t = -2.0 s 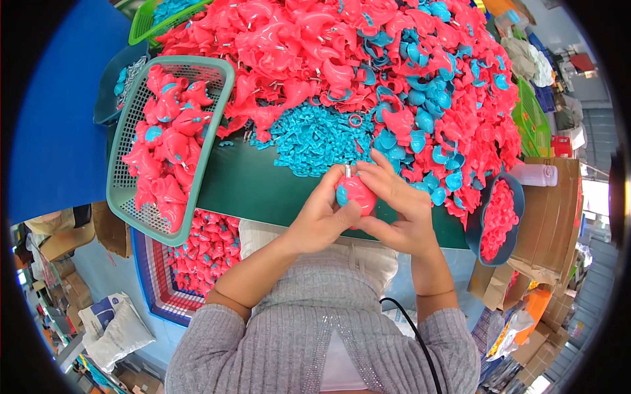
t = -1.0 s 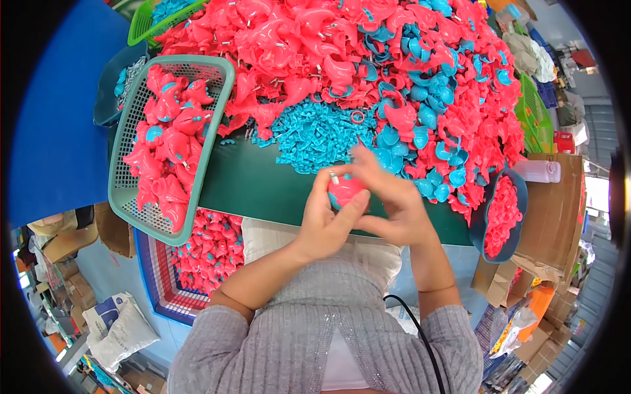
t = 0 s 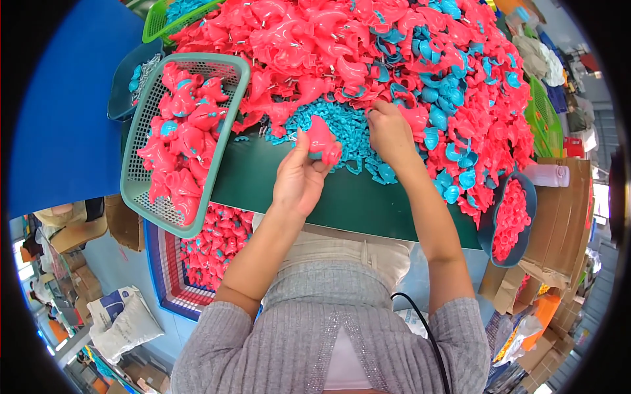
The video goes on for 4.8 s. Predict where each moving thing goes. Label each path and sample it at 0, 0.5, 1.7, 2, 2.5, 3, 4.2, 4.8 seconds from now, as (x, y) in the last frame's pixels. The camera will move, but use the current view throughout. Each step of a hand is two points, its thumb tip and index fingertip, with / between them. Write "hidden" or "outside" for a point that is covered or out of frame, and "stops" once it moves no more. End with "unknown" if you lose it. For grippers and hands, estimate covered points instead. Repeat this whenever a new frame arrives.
pink and blue plastic toy: (321, 140) (336, 142) (193, 99) (177, 110) stops
pink toy body shell with metal pin: (350, 72) (350, 72) (355, 72) (363, 72) (319, 152) (331, 160) (288, 168) (345, 151)
small pink plastic ring: (361, 136) (355, 157) hidden hidden hidden hidden hidden hidden
left hand: (295, 132)/(320, 132) (307, 131)/(334, 133) (172, 115)/(196, 93) (259, 117)/(278, 108) (313, 146)/(309, 140) (327, 155)/(325, 146) (266, 155)/(287, 152) (318, 138)/(348, 132)
right hand: (371, 121)/(371, 115) (355, 171)/(359, 147) (345, 87)/(356, 72) (352, 82)/(363, 64) (346, 136)/(352, 129) (347, 155)/(354, 145) (311, 126)/(323, 131) (351, 176)/(353, 167)

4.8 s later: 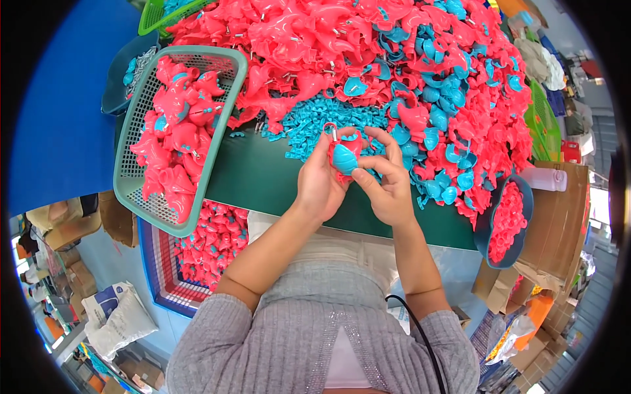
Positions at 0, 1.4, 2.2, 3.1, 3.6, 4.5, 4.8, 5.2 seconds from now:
pink toy body shell with metal pin: (348, 151) (323, 161) (301, 164) (352, 156) (356, 157) (364, 174) (370, 173) (359, 171)
blue plastic belly shell: (344, 160) (314, 169) (291, 172) (343, 169) (343, 168) (358, 182) (353, 184) (347, 172)
pink toy half shell: hidden hidden hidden (401, 170) (390, 163) (373, 177) (378, 175) (369, 174)
left hand: (318, 135)/(349, 131) (294, 146)/(326, 143) (285, 148)/(305, 148) (343, 141)/(354, 140) (330, 137)/(359, 140) (338, 147)/(374, 148) (385, 185)/(378, 158) (371, 165)/(371, 151)
right hand: (352, 176)/(354, 166) (334, 167)/(338, 155) (429, 124)/(442, 117) (420, 167)/(408, 147) (376, 178)/(396, 148) (364, 203)/(375, 160) (369, 209)/(387, 149) (364, 193)/(362, 146)

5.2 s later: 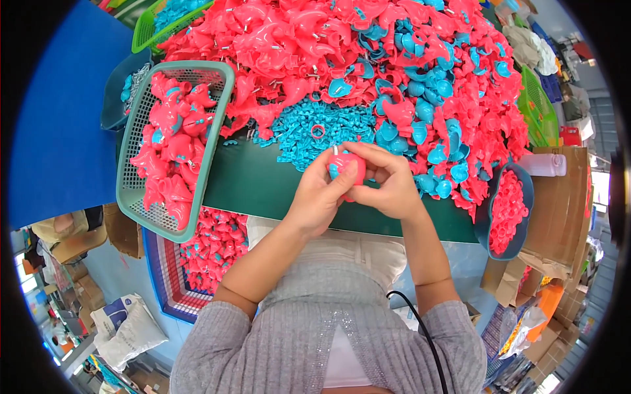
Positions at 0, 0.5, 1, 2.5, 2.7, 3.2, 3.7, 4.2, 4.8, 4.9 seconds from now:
pink toy body shell with metal pin: (345, 169) (330, 163) (284, 141) (139, 134) (134, 151) stops
pink toy body shell with metal pin: (297, 89) (297, 89) (297, 89) (297, 89) (295, 88) (285, 136) (300, 157) (324, 150) (335, 177) (335, 176)
blue plastic belly shell: (333, 171) (314, 163) (275, 151) hidden hidden hidden hidden hidden hidden hidden
pink toy half shell: (355, 171) (337, 165) (287, 141) hidden hidden hidden hidden hidden hidden hidden
left hand: (354, 162)/(356, 149) (335, 153)/(338, 142) (258, 129)/(283, 127) (135, 140)/(166, 103) (261, 125)/(270, 117) (289, 131)/(288, 119) (305, 151)/(307, 141) (338, 152)/(330, 142) (305, 146)/(347, 170) (306, 147)/(347, 171)
right hand: (352, 191)/(347, 145) (338, 182)/(334, 139) (319, 140)/(320, 123) (326, 108)/(332, 89) (309, 99)/(305, 76) (324, 151)/(318, 141) (340, 145)/(339, 143) (348, 169)/(349, 156) (350, 168)/(350, 162) (350, 168)/(352, 162)

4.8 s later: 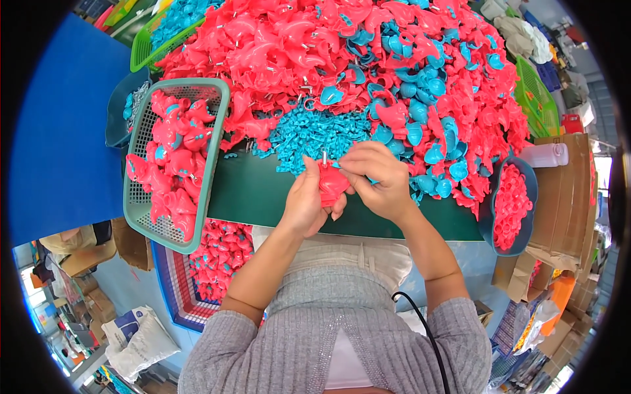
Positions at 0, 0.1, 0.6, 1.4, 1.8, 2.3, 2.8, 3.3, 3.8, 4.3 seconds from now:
pink toy body shell with metal pin: (331, 183) (332, 182) (331, 186) (319, 173) (320, 175) (343, 153) (332, 153) (345, 158) (346, 163) (344, 167)
blue plastic belly shell: hidden hidden hidden hidden hidden (385, 134) (365, 154) (339, 163) (337, 171) (327, 174)
small blue plastic spine piece: (336, 164) (337, 164) (335, 167) hidden hidden hidden hidden (342, 143) (343, 150) (341, 155)
left hand: (300, 155)/(343, 175) (301, 155)/(343, 176) (306, 162)/(338, 177) (309, 160)/(324, 162) (321, 166)/(326, 164) (351, 151)/(344, 142) (344, 150)/(347, 146) (312, 148)/(348, 141) (317, 151)/(351, 145) (309, 156)/(349, 157)
right hand: (346, 174)/(345, 168) (346, 173)/(346, 168) (343, 178)/(341, 169) (435, 131)/(442, 124) (412, 142)/(416, 138) (396, 144)/(400, 136) (365, 170)/(363, 163) (348, 176)/(352, 170) (348, 182)/(351, 175) (378, 161)/(381, 149)

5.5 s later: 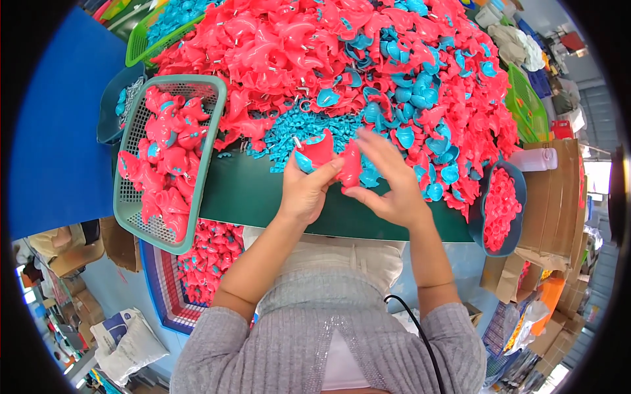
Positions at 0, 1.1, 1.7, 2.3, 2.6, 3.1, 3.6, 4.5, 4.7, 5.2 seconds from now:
pink toy body shell with metal pin: (317, 153) (336, 174) (334, 175) (342, 184) (341, 187) (341, 187) (344, 188) (335, 179) (336, 178) (329, 184)
blue plastic belly shell: (304, 163) (330, 182) (324, 187) (328, 192) (322, 191) hidden hidden hidden hidden hidden
pink toy half shell: (350, 164) (344, 177) (341, 177) (351, 188) (350, 190) (349, 193) (351, 192) (342, 182) (343, 182) (337, 188)
small blue plastic spine piece: (314, 140) hidden hidden hidden hidden (341, 175) (350, 177) (338, 168) (338, 168) (331, 174)
left hand: (335, 160)/(323, 143) (301, 160)/(337, 153) (352, 184)/(340, 156) (355, 187)/(351, 163) (341, 178)/(344, 164) (340, 182)/(342, 169) (345, 187)/(343, 173) (332, 173)/(334, 165) (329, 176)/(330, 162) (332, 183)/(326, 171)
right hand: (353, 188)/(362, 141) (343, 195)/(345, 160) (344, 202)/(345, 169) (351, 208)/(345, 168) (342, 210)/(347, 165) (352, 206)/(347, 167) (363, 169)/(350, 157) (335, 211)/(343, 149) (332, 209)/(347, 147) (346, 190)/(343, 155)

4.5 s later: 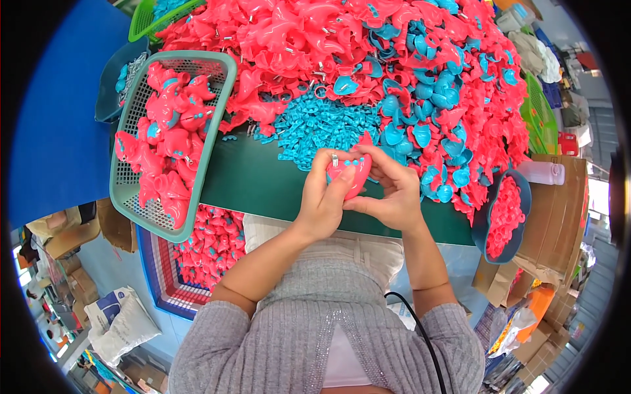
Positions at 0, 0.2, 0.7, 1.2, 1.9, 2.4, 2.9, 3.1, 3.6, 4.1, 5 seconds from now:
pink toy body shell with metal pin: (348, 174) (350, 173) (342, 179) (318, 167) (328, 167) (339, 173) (340, 173) (339, 172) (319, 166) (335, 164) (342, 165)
blue plastic belly shell: hidden hidden hidden hidden (318, 176) (329, 179) (327, 178) (326, 177) (329, 174) (332, 171) (340, 175)
pink toy half shell: (356, 178) (356, 178) (350, 185) (322, 169) (334, 166) (345, 170) (345, 170) (345, 170) (324, 166) (342, 160) (349, 161)
left hand: (346, 168)/(348, 158) (343, 171)/(344, 155) (346, 179)/(340, 165) (303, 151)/(319, 149) (334, 176)/(335, 149) (332, 181)/(334, 151) (340, 181)/(335, 151) (338, 181)/(335, 151) (333, 166)/(325, 145) (329, 157)/(334, 143) (335, 166)/(337, 140)
right hand: (345, 208)/(359, 143) (342, 205)/(364, 142) (360, 187)/(359, 150) (324, 160)/(324, 139) (330, 190)/(327, 147) (345, 193)/(336, 150) (348, 194)/(334, 149) (348, 194)/(334, 148) (327, 194)/(324, 142) (341, 182)/(338, 140) (353, 184)/(343, 137)

